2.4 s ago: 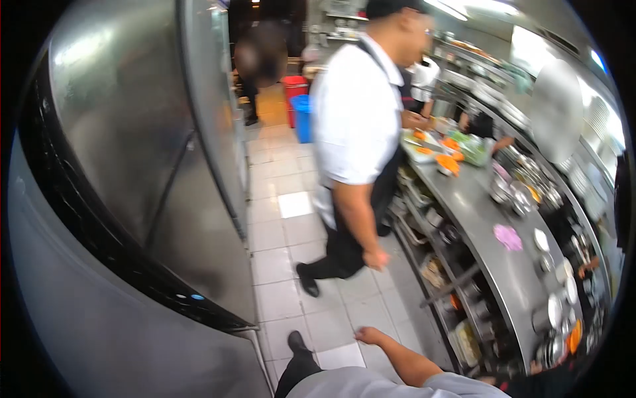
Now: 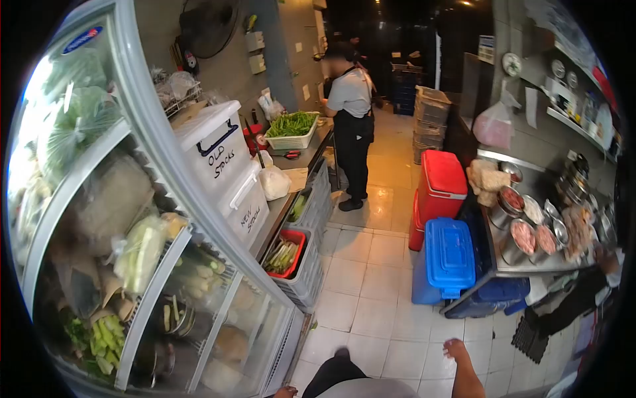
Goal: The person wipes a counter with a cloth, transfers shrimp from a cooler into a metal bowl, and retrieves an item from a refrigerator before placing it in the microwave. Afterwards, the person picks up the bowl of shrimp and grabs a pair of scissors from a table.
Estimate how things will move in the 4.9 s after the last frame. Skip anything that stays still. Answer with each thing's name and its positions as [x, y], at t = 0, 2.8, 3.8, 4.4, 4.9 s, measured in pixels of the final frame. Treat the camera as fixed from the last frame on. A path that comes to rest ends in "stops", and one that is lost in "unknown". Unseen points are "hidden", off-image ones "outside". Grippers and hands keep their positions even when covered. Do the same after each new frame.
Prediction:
red and black handled scissors: [287, 155] hidden outside outside hidden

